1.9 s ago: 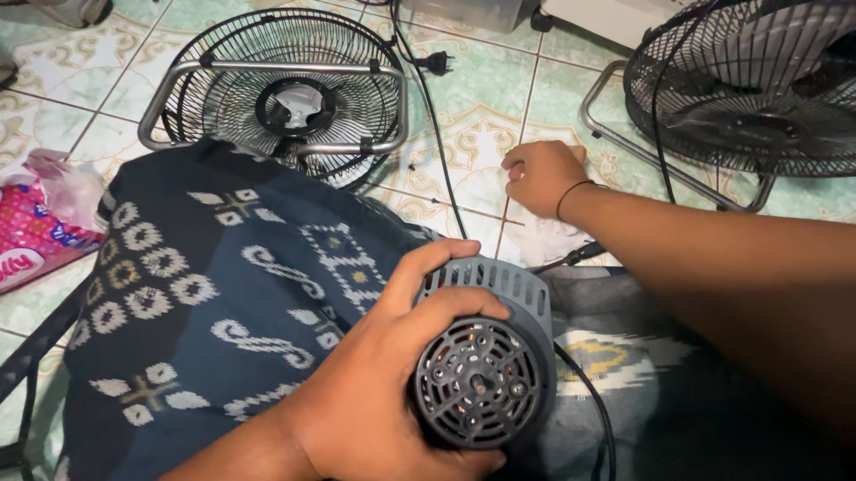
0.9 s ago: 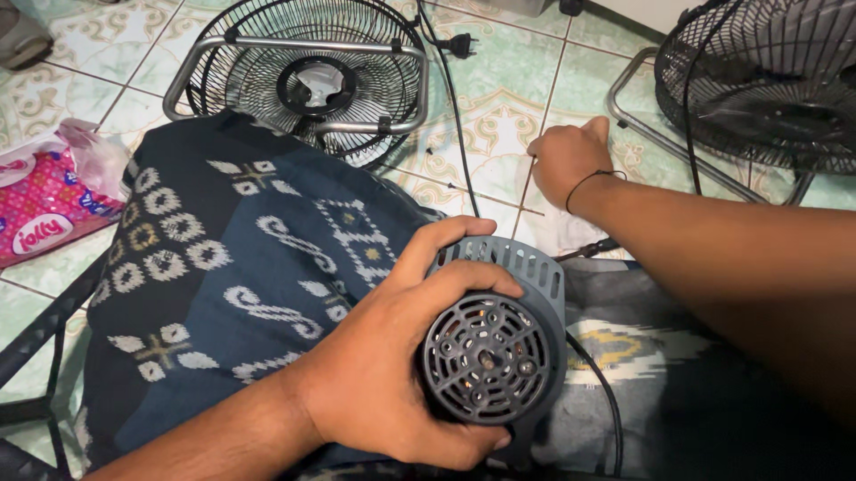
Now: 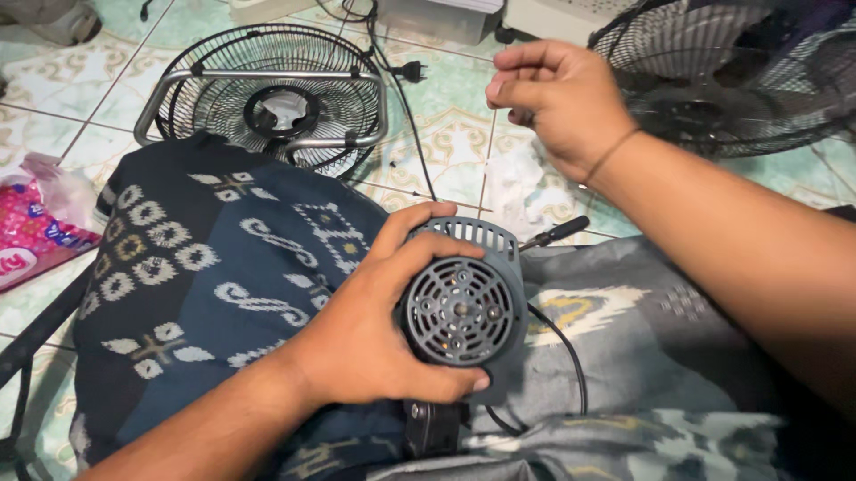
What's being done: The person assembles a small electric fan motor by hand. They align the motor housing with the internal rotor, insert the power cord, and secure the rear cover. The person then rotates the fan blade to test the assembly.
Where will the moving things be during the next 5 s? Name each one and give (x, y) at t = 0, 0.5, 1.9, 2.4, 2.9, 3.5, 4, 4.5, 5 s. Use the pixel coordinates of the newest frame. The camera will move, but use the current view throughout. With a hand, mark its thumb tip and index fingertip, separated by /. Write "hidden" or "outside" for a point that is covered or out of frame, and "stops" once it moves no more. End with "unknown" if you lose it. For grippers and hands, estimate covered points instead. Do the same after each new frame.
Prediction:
small dark screw: (491, 99) (483, 254) (466, 282) hidden hidden hidden hidden hidden hidden
small dark screw: (415, 192) hidden hidden hidden hidden hidden (445, 125) (504, 320) (484, 363)
left hand: (472, 387)/(478, 260) (478, 388)/(478, 255) (476, 390)/(468, 249) (479, 390)/(469, 246) (474, 389)/(474, 254) (465, 374)/(473, 245) (473, 374)/(484, 244) stops
right hand: (499, 89)/(500, 67) (499, 263)/(496, 215) (478, 283)/(449, 260) (487, 287)/(461, 239) (453, 184)/(440, 173) (428, 207)/(424, 202) (454, 126)/(452, 116) (513, 306)/(511, 278) (497, 340)/(501, 321)

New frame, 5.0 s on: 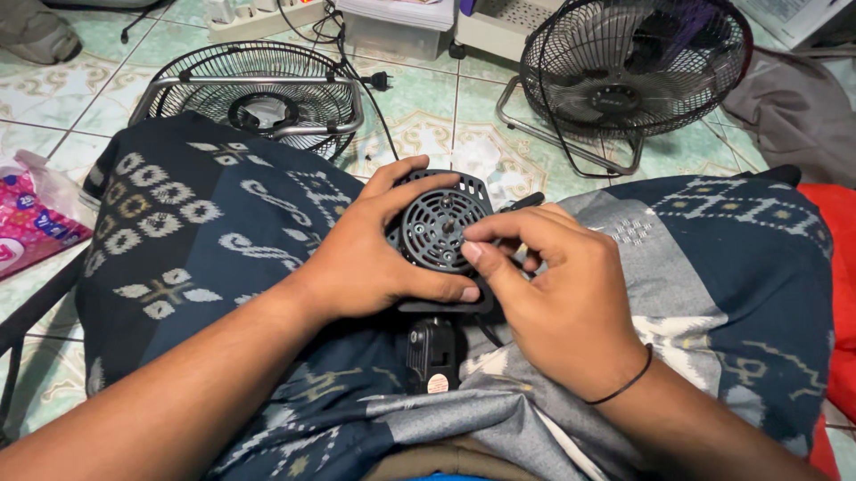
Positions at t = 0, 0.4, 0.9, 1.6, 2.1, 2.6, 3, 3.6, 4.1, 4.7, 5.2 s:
small dark screw: (463, 242) (453, 255) (449, 259) (455, 269) (445, 262) hidden hidden hidden hidden hidden hidden
small dark screw: (368, 156) (368, 156) (368, 156) (368, 156) (368, 156) (368, 156) (368, 156) (368, 156) (389, 143) (430, 119) (441, 216)
right hand: (472, 251)/(474, 236) (470, 264)/(467, 252) (464, 272)/(462, 257) (465, 283)/(463, 267) (457, 277)/(458, 261) (521, 176)/(529, 167) (452, 134)/(453, 131) (400, 195)/(391, 179) (397, 171)/(382, 172) (442, 126)/(437, 117) (456, 218)/(438, 208)

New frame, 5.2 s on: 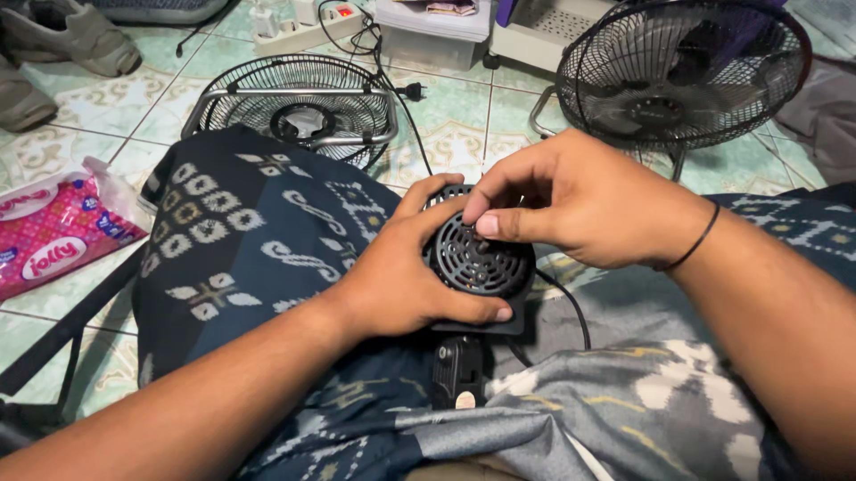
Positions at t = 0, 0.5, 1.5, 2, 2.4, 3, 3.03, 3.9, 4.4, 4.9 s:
small dark screw: (472, 226) (460, 245) (449, 251) hidden hidden hidden hidden hidden hidden hidden
left hand: (498, 322)/(485, 203) (498, 327)/(492, 217) (495, 327)/(493, 219) (493, 325)/(490, 223) (493, 325)/(493, 220) (496, 326)/(487, 203) stops
right hand: (488, 229)/(469, 218) (477, 251)/(463, 240) (456, 249)/(461, 234) (457, 258)/(468, 250) (455, 257)/(466, 249) (491, 198)/(485, 182) (496, 192)/(490, 177) (492, 216)/(487, 212) (498, 215)/(492, 207) (553, 190)/(557, 198)

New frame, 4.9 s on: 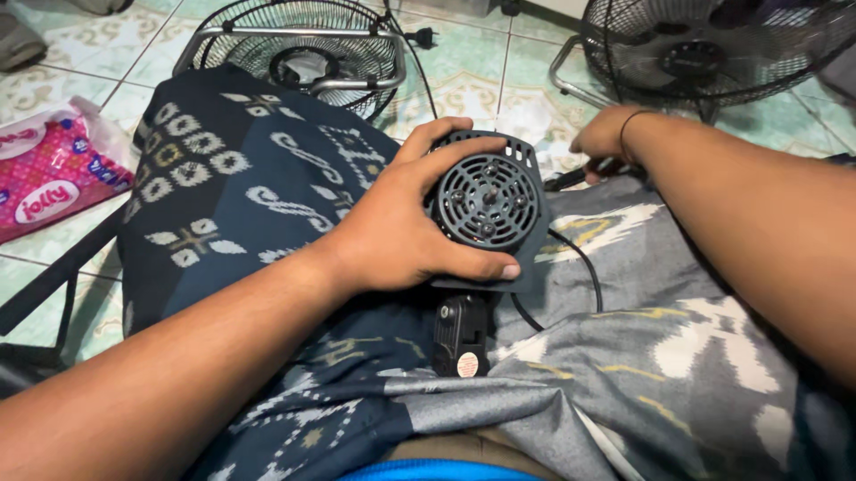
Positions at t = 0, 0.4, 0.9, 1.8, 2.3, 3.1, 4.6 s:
dark grey fan motor housing: (488, 204) (493, 205) (493, 206) (491, 205) (499, 216) stops
black-handled screwdriver: (567, 179) (567, 183) (647, 121) (731, 93) (659, 88) (617, 89) (645, 91)
left hand: (505, 281)/(502, 150) (509, 282)/(505, 150) (508, 279)/(506, 155) (503, 268)/(498, 145) (523, 264)/(529, 179) (532, 218)/(522, 199) (536, 244)/(520, 198)
right hand: (571, 151)/(575, 160) (558, 176)/(581, 186) (621, 77)/(634, 73) (722, 94)/outside (636, 114)/outside (603, 136)/outside (635, 126)/outside

